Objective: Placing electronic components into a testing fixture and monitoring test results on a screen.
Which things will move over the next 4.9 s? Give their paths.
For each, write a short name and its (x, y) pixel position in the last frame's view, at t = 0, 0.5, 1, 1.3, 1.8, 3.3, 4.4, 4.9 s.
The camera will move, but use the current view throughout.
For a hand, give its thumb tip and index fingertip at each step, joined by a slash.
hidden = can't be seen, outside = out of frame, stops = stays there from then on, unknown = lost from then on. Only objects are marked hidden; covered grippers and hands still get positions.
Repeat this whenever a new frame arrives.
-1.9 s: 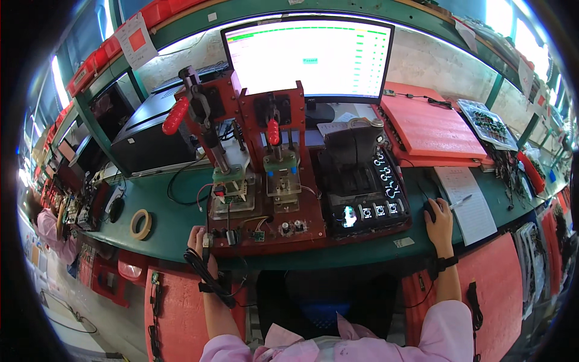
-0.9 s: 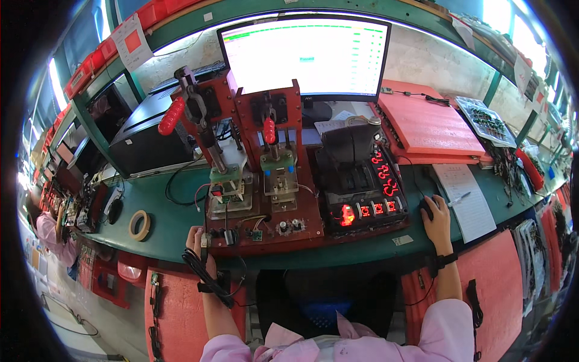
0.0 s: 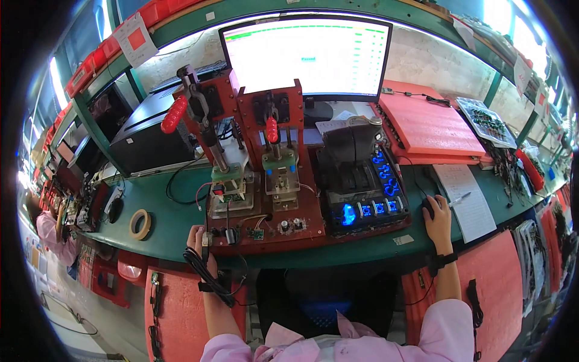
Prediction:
black coiled USB cable with green circuit board: (205, 271) (204, 272) (211, 268) (217, 269) (225, 285) (254, 331) (470, 297) (478, 298)
toggle clamp lever with large red handle: (175, 114) (175, 114) (175, 114) (180, 118) (170, 38) (195, 46) hidden hidden
left hand: (203, 240)/(201, 227) (200, 237)/(202, 228) (199, 240)/(203, 238) (207, 265)/(216, 263) (216, 285)/(218, 284) (253, 322)/(251, 313) (481, 272)/(485, 270) (491, 273)/(491, 273)
right hand: (427, 209)/(430, 196) (426, 210)/(430, 197) (351, 199)/(345, 163) (191, 131)/(174, 109) (160, 35)/(168, 26) (282, 237)/(274, 224) outside outside

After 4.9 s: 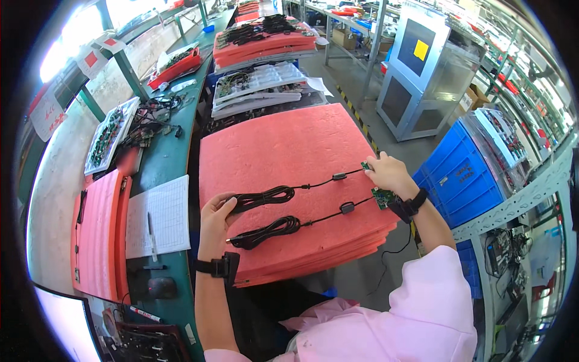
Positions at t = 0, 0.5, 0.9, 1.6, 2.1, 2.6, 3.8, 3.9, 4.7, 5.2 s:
black coiled USB cable with green circuit board: (271, 195) (271, 201) (273, 200) (259, 207) stops
left hand: (232, 199)/(235, 194) (235, 206)/(236, 200) (224, 215)/(222, 209) (233, 300)/(235, 291) outside outside outside unknown
right hand: (367, 172)/(371, 165) (365, 172)/(372, 155) (365, 173)/(368, 159) (357, 175)/(356, 153) (252, 321)/(244, 319) (251, 349)/(243, 347) (254, 358)/(248, 358) outside outside unknown

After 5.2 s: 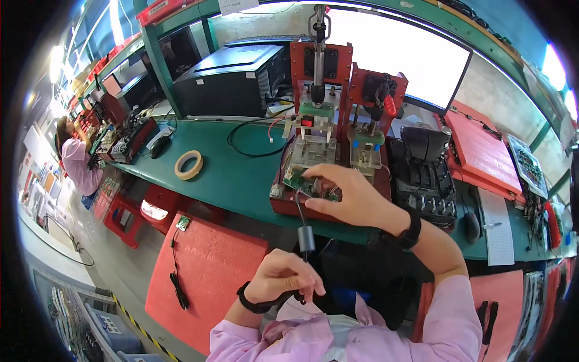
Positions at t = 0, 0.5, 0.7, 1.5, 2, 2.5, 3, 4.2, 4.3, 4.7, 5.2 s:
black coiled USB cable with green circuit board: (304, 271) (304, 228) (301, 228) (298, 225) (297, 231) (296, 235) (297, 230) (266, 236) (267, 236) stops
toggle clamp lever with large red handle: (326, 9) (326, 9) (326, 9) (326, 9) (326, 9) (326, 9) (326, 9) (303, 67) (304, 68) (302, 70) (299, 69)
left hand: (305, 280)/(308, 279) (304, 224)/(309, 224) (301, 225)/(307, 222) (364, 222)/(345, 186) (360, 217)/(356, 196) (370, 233)/(365, 202) (312, 254)/(329, 251) (262, 227)/(258, 218) (263, 225)/(260, 217) (267, 219)/(267, 211) (267, 219)/(260, 210)
right hand: (311, 204)/(309, 176) (325, 164)/(311, 149) (322, 163)/(315, 147) (307, 168)/(319, 169) (324, 172)/(327, 171) (318, 160)/(319, 157) (328, 30)/(338, 12) (302, 71)/(299, 76) (300, 71)/(297, 76) (296, 73)/(294, 78) (297, 71)/(292, 76)

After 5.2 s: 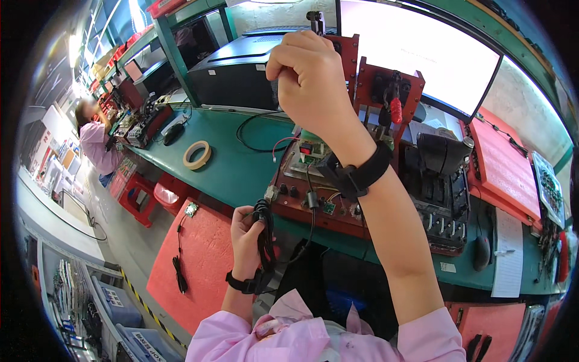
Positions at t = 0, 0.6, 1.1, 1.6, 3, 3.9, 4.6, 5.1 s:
black coiled USB cable with green circuit board: (265, 232) (262, 229) (261, 228) (260, 229) (263, 230) (267, 238) (260, 257) (258, 254)
toggle clamp lever with large red handle: (291, 65) (299, 54) stops
left hand: (262, 219)/(257, 209) (259, 218)/(257, 200) (271, 190)/(275, 174) (283, 184)/(282, 177) (285, 183)/(285, 178) (298, 233)/(299, 202) (296, 227)/(292, 215) (294, 229)/(293, 215)
right hand: (287, 69)/(279, 75) (291, 116)/(283, 108) (290, 190)/(292, 183) (290, 192)/(285, 177) (293, 192)/(290, 176) (306, 192)/(302, 181) (316, 213)/(313, 206) (319, 215)/(312, 206)

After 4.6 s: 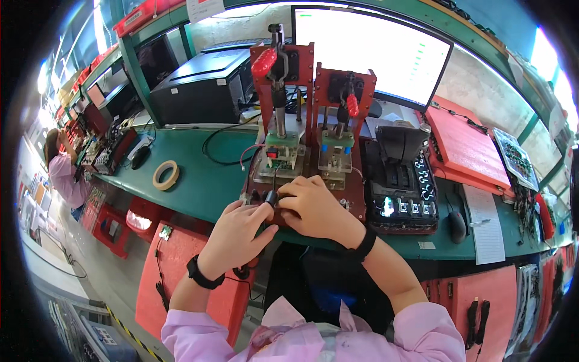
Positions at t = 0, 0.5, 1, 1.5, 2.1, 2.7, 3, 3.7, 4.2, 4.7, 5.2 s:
black coiled USB cable with green circuit board: (242, 264) (240, 262) (239, 255) (241, 255) (239, 256) (239, 266) (239, 266) (239, 266) (239, 266) (239, 237) (238, 238)
left hand: (272, 230)/(267, 219) (270, 232)/(268, 219) (266, 230)/(266, 219) (264, 228)/(264, 220) (265, 228)/(269, 218) (270, 240)/(276, 219) (271, 238)/(275, 220) (270, 250)/(277, 222) (232, 189)/(237, 188) (245, 177)/(246, 184) (245, 179)/(246, 185)
right hand: (289, 215)/(284, 209) (291, 216)/(284, 208) (290, 207)/(290, 204) (289, 209)/(289, 203) (312, 230)/(307, 211) (317, 226)/(313, 204) (291, 226)/(284, 201) (318, 214)/(311, 200) (333, 208)/(329, 199) (335, 206)/(331, 202) (346, 206)/(345, 201)

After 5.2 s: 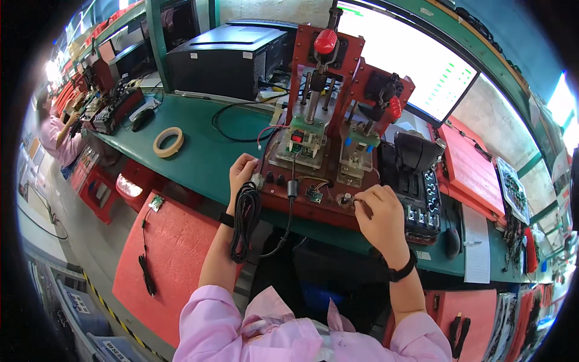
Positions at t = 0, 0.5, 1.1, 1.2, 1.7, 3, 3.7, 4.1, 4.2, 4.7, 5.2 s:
left hand: (257, 158)/(257, 165) (258, 158)/(258, 165) (251, 159)/(249, 167) (251, 158)/(250, 165) (242, 159)/(243, 165) (246, 158)/(245, 165) stops
right hand: (361, 204)/(361, 199) (365, 201)/(363, 198) (379, 203)/(377, 194) (388, 206)/(386, 200) (387, 204)/(388, 201) (387, 203)/(390, 202) (412, 215)/(413, 212) (424, 218)/(426, 215) (421, 219)/(424, 217) (430, 222)/(434, 220) (430, 204)/(433, 205)

